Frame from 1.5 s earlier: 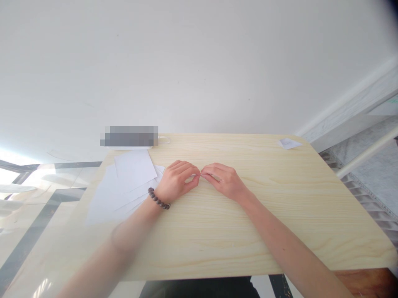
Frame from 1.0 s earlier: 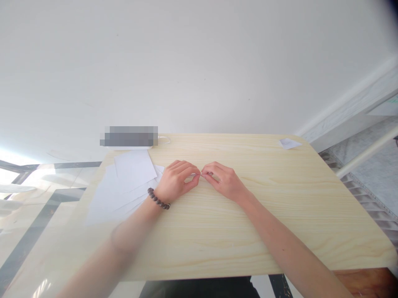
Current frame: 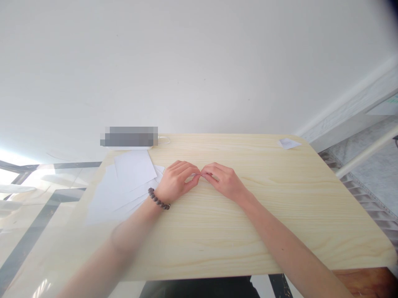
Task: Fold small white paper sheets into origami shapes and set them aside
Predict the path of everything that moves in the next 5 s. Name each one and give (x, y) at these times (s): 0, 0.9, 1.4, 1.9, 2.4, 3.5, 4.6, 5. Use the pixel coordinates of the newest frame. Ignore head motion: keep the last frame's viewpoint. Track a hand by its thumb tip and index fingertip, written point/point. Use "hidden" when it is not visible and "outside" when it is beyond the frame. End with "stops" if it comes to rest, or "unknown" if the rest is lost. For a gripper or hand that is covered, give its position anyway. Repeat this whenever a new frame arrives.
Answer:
left hand: (197, 177)/(200, 175) (197, 175)/(198, 174) (197, 175)/(199, 175) (199, 175)/(200, 170) (199, 177)/(197, 168) stops
right hand: (206, 176)/(202, 177) (207, 174)/(205, 176) (208, 175)/(205, 176) (210, 173)/(206, 174) (211, 174)/(207, 171) (207, 174)/(203, 174) (213, 171)/(204, 169) (211, 170)/(209, 172)

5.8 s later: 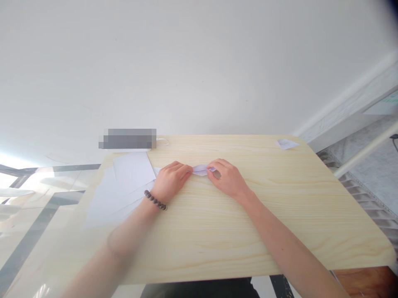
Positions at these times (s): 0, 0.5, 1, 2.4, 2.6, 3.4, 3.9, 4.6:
left hand: (190, 174)/(192, 173) (187, 172)/(189, 171) (186, 173)/(191, 171) (193, 175)/(194, 174) (194, 175)/(193, 176) (198, 180)/(198, 174) (198, 178)/(198, 174) (191, 173)/(190, 174)
right hand: (211, 171)/(208, 172) (212, 174)/(208, 171) (214, 173)/(208, 173) (211, 171)/(208, 169) (211, 170)/(208, 173) (206, 177)/(201, 175) (204, 178)/(202, 175) (209, 177)/(207, 172)

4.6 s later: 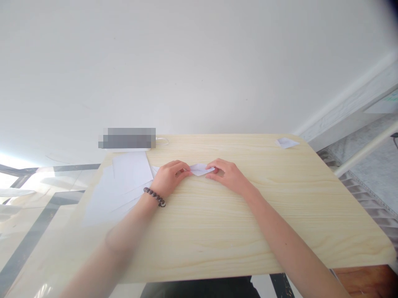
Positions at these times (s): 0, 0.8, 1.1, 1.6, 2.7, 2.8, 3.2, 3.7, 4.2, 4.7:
white origami paper boat: (200, 170) (199, 169) (199, 169) (201, 166) (235, 153) (255, 152) (289, 153) (291, 156) stops
left hand: (191, 172)/(190, 173) (186, 168)/(190, 163) (188, 168)/(191, 165) (187, 168)/(188, 165) (203, 173)/(204, 162) (205, 171)/(206, 161) (214, 171)/(216, 161) (214, 170)/(218, 164) (164, 186)/(155, 161) (144, 183)/(145, 174)
right hand: (209, 176)/(207, 171) (213, 169)/(210, 166) (212, 168)/(207, 169) (214, 165)/(212, 162) (250, 153)/(246, 152) (270, 152)/(265, 151) (304, 154)/(298, 153) (277, 152)/(274, 150) (206, 164)/(201, 164) (200, 167)/(196, 168)

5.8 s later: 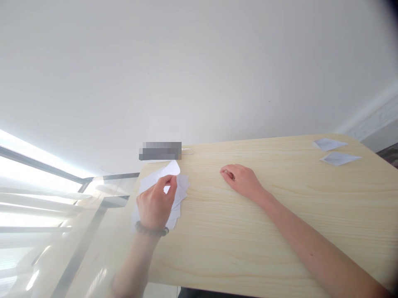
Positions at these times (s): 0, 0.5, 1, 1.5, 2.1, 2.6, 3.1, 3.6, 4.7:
small white paper sheet: (160, 179) (211, 171) (217, 166) (218, 163) (221, 164) (220, 170) (222, 166) (224, 172) (227, 178)
left hand: (173, 181)/(171, 183) (225, 187)/(224, 186) (225, 186)/(227, 184) (223, 182)/(224, 179) (213, 169)/(208, 161) (213, 168)/(214, 167) (215, 165)/(217, 165) (217, 168)/(219, 168) (203, 159)/(215, 167)
right hand: (227, 174)/(222, 176) (233, 168)/(223, 166) (236, 163)/(229, 173) (232, 171)/(229, 170) (235, 167)/(231, 165) (233, 171)/(229, 166) (235, 164)/(231, 163) (236, 168)/(229, 165) (241, 169)/(230, 165)

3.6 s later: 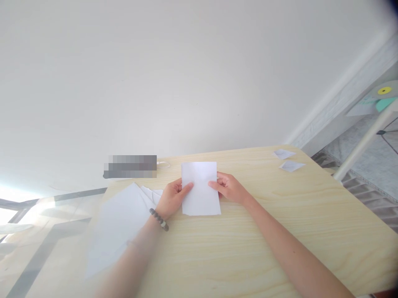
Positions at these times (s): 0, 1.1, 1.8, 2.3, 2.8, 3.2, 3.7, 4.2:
small white paper sheet: (200, 188) (204, 194) (203, 197) (202, 198) (202, 199) stops
left hand: (193, 185)/(196, 182) (178, 176)/(192, 182) (194, 189)/(193, 184) (195, 191)/(194, 185) (196, 190)/(196, 187) (196, 191)/(196, 187) (196, 192)/(197, 188) (197, 191)/(197, 190)
right hand: (212, 183)/(206, 179) (217, 183)/(207, 179) (211, 186)/(206, 186) (210, 186)/(205, 186) (209, 188)/(204, 188) stops

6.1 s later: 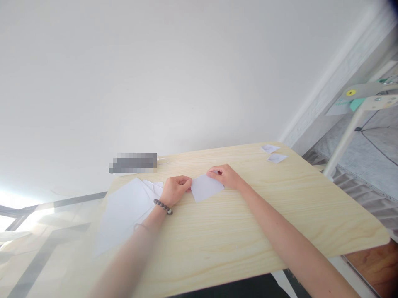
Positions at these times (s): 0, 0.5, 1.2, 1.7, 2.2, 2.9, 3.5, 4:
small white paper sheet: (206, 187) (204, 188) (197, 195) (198, 194) (207, 186) (197, 197) (208, 190) (203, 192)
right hand: (208, 175)/(207, 179) (207, 175)/(206, 179) (204, 180)/(202, 184) (205, 178)/(206, 186) (212, 173)/(211, 178) (201, 182)/(199, 185) (212, 176)/(211, 179) (211, 176)/(210, 181)

